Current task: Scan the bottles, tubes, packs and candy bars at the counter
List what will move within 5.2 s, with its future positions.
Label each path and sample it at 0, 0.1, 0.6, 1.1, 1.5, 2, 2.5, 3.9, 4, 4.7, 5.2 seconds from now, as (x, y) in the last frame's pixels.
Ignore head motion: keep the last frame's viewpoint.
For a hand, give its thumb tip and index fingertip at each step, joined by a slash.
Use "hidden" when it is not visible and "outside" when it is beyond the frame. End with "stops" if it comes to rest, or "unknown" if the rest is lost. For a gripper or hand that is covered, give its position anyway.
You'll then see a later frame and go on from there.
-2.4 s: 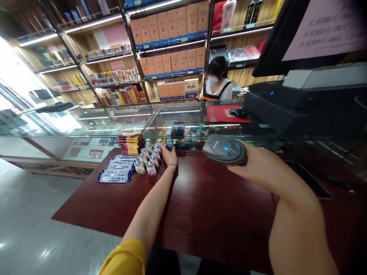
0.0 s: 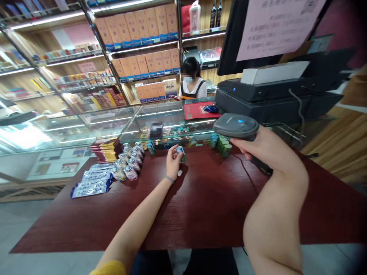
gray barcode scanner: (236, 127) (225, 129) (170, 163) (171, 161) (182, 152) (191, 145) (196, 142) (263, 126) (262, 126) (204, 140) (169, 167)
blue-green gum pack: (181, 154) (171, 158) (147, 158) (147, 157) (149, 157) (148, 150) stops
blue-green gum pack: (213, 141) hidden hidden hidden hidden hidden hidden (217, 140) (217, 140) (159, 159) (150, 158)
left hand: (182, 153)/(178, 146) (171, 155)/(168, 148) (148, 153)/(150, 151) (149, 154)/(148, 150) (152, 155)/(146, 150) (151, 153)/(147, 148) (154, 152)/(146, 146) (216, 144)/(216, 138) (216, 144)/(215, 139) (159, 155)/(158, 151) (150, 154)/(150, 151)
right hand: (231, 141)/(235, 139) (221, 143)/(222, 137) (178, 171)/(177, 161) (179, 170)/(178, 159) (188, 162)/(184, 147) (195, 158)/(191, 143) (201, 154)/(195, 140) (255, 139)/(260, 139) (254, 139)/(260, 139) (205, 154)/(205, 142) (176, 174)/(177, 167)

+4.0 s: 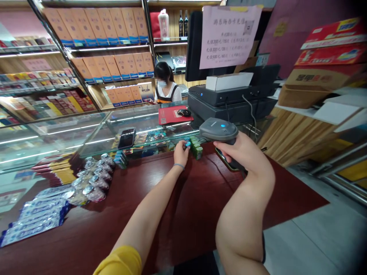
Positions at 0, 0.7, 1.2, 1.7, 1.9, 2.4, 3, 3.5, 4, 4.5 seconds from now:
gray barcode scanner: (219, 131) (170, 148) (137, 181) (144, 171) (148, 166) (154, 162) (163, 154) (199, 138) (215, 133) (214, 132)
blue-green gum pack: (188, 144) (128, 172) (120, 171) (116, 169) (115, 170) (117, 165) stops
left hand: (189, 148)/(187, 143) (129, 167)/(128, 162) (118, 167)/(119, 163) (121, 167)/(119, 163) (122, 169)/(115, 165) (124, 164)/(114, 164) (126, 164)/(111, 161) (157, 159)/(152, 150) (185, 148)/(187, 138) (188, 148)/(188, 144)
right hand: (214, 143)/(219, 143) (172, 162)/(172, 149) (144, 188)/(145, 179) (152, 180)/(149, 167) (155, 176)/(153, 164) (160, 172)/(158, 158) (168, 165)/(164, 150) (198, 151)/(199, 146) (211, 145)/(212, 139) (211, 144)/(211, 138)

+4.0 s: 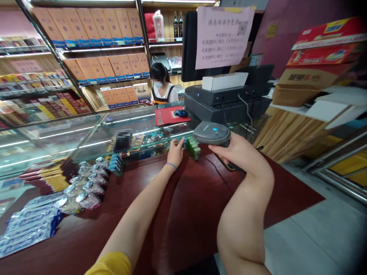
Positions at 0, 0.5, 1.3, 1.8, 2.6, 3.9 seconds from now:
gray barcode scanner: (212, 134) (212, 133) (170, 147) (127, 195) (142, 173) (163, 155)
blue-green gum pack: (185, 143) (184, 145) (135, 175) (120, 177) (116, 177) (118, 175)
left hand: (183, 149)/(184, 139) (185, 149)/(185, 145) (126, 172)/(125, 167) (108, 176)/(110, 168) (117, 179)/(108, 174) (122, 174)/(111, 170)
right hand: (209, 146)/(210, 140) (209, 145)/(209, 139) (172, 161)/(173, 148) (136, 201)/(137, 191) (149, 184)/(146, 169) (167, 169)/(161, 151)

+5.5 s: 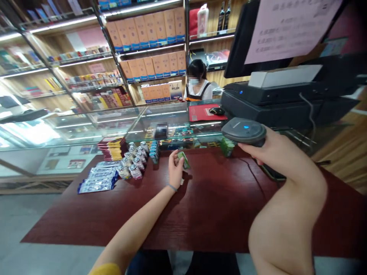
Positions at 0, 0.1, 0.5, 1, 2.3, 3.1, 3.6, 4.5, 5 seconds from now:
gray barcode scanner: (244, 131) (229, 139) (178, 163) (178, 167) hidden (216, 144) (247, 133) (274, 127) (246, 128)
green gum pack: (183, 160) (177, 164) (162, 160) (163, 160) (165, 145) stops
green gum pack: hidden hidden hidden hidden hidden hidden hidden (232, 154) (189, 156)
left hand: (184, 157)/(179, 151) (174, 159)/(171, 153) (156, 156)/(158, 153) (157, 156)/(160, 153) (170, 146)/(165, 144) (172, 146)/(162, 142) (196, 150)/(188, 141) (232, 157)/(232, 154) (191, 154)/(186, 149)

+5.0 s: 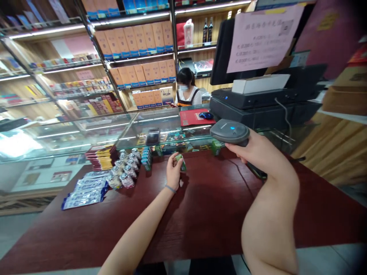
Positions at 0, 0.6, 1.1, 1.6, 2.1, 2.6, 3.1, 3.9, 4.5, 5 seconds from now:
gray barcode scanner: (230, 132) (179, 169) (176, 174) (185, 161) (196, 155) hidden hidden (246, 131) (262, 129) (256, 128)
green gum pack: (181, 161) (155, 169) (156, 169) (156, 165) (158, 156) stops
green gum pack: hidden hidden hidden hidden hidden hidden hidden hidden (217, 147) (215, 157)
left hand: (182, 158)/(178, 154) (154, 163)/(156, 159) (154, 163)/(156, 160) (160, 166)/(157, 161) (163, 156)/(158, 152) (161, 153)/(156, 151) (161, 153)/(154, 148) (198, 157)/(192, 146) (218, 153)/(220, 144) (213, 156)/(209, 153)
right hand: (226, 144)/(228, 137) (187, 178)/(183, 167) (183, 182)/(179, 175) (192, 172)/(187, 160) (202, 167)/(198, 157) unknown

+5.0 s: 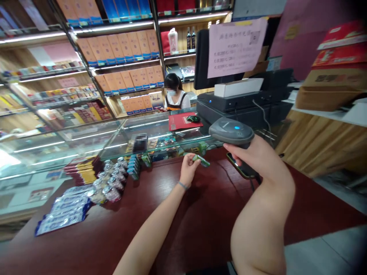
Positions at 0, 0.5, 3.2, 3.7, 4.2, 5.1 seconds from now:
gray barcode scanner: (232, 131) (178, 150) (192, 156) (195, 153) (229, 137) (242, 132)
green gum pack: (201, 160) (148, 175) (145, 164) stops
left hand: (200, 160)/(195, 157) (145, 168)/(146, 163) (150, 162)/(143, 158) (150, 162)/(141, 156) (175, 160)/(173, 153) (205, 154)/(204, 149)
right hand: (223, 146)/(231, 147) (181, 163)/(182, 150) (196, 169)/(189, 149) (194, 164)/(190, 149) (225, 149)/(225, 142) (237, 145)/(239, 140)

